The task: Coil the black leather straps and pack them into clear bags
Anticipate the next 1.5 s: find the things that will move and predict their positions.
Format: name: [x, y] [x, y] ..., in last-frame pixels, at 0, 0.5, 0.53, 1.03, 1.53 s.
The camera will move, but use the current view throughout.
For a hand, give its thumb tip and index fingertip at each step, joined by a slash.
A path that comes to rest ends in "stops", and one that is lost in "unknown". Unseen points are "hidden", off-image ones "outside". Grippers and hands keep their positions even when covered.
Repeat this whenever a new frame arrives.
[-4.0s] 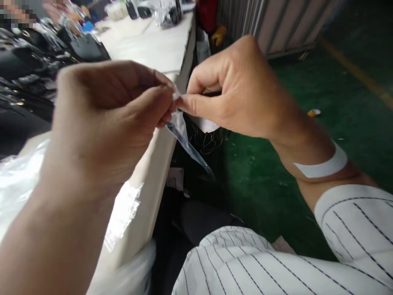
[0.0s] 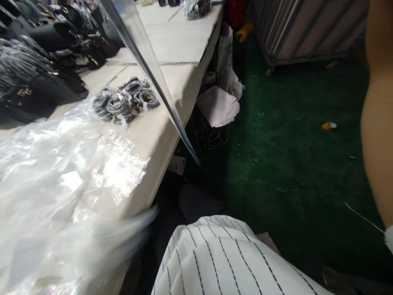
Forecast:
black leather strap with gold clasps: hidden hidden hidden [153, 73] [160, 158]
long clear plastic sleeve: hidden hidden hidden [180, 114] [177, 174]

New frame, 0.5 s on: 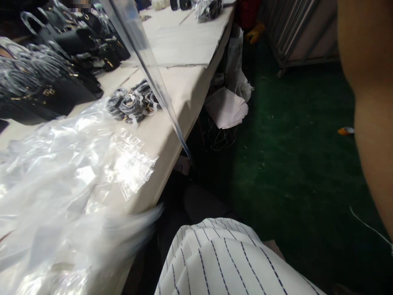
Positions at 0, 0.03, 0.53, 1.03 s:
black leather strap with gold clasps: hidden hidden [170, 75] [170, 157]
long clear plastic sleeve: hidden hidden [194, 115] [186, 173]

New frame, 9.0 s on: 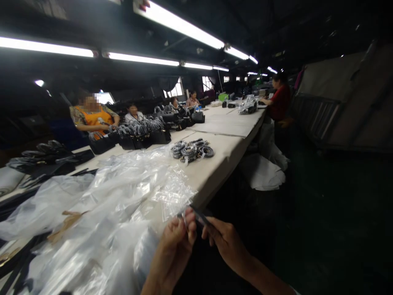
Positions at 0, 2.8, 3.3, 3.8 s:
black leather strap with gold clasps: [196, 214] hidden hidden [197, 223]

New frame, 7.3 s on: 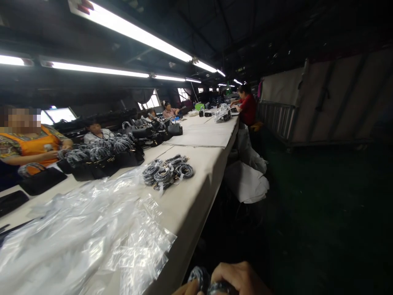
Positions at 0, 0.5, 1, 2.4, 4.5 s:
black leather strap with gold clasps: [203, 280] [185, 273] [167, 266] [150, 270] outside
long clear plastic sleeve: [200, 279] [183, 271] [166, 263] [149, 267] outside
right hand: [210, 290]/[211, 289] outside [195, 292]/[187, 294] outside/[166, 275] outside

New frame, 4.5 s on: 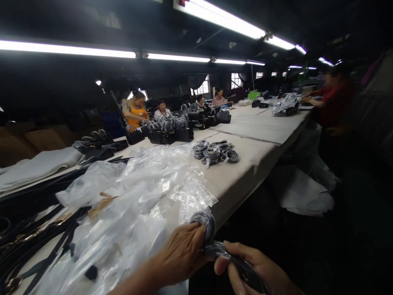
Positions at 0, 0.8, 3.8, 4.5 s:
black leather strap with gold clasps: [206, 231] [222, 258] outside outside
long clear plastic sleeve: [206, 229] [223, 254] outside outside
right hand: [223, 240]/[218, 274] [241, 248]/[227, 226] [125, 248]/[135, 237] [56, 216]/[55, 221]

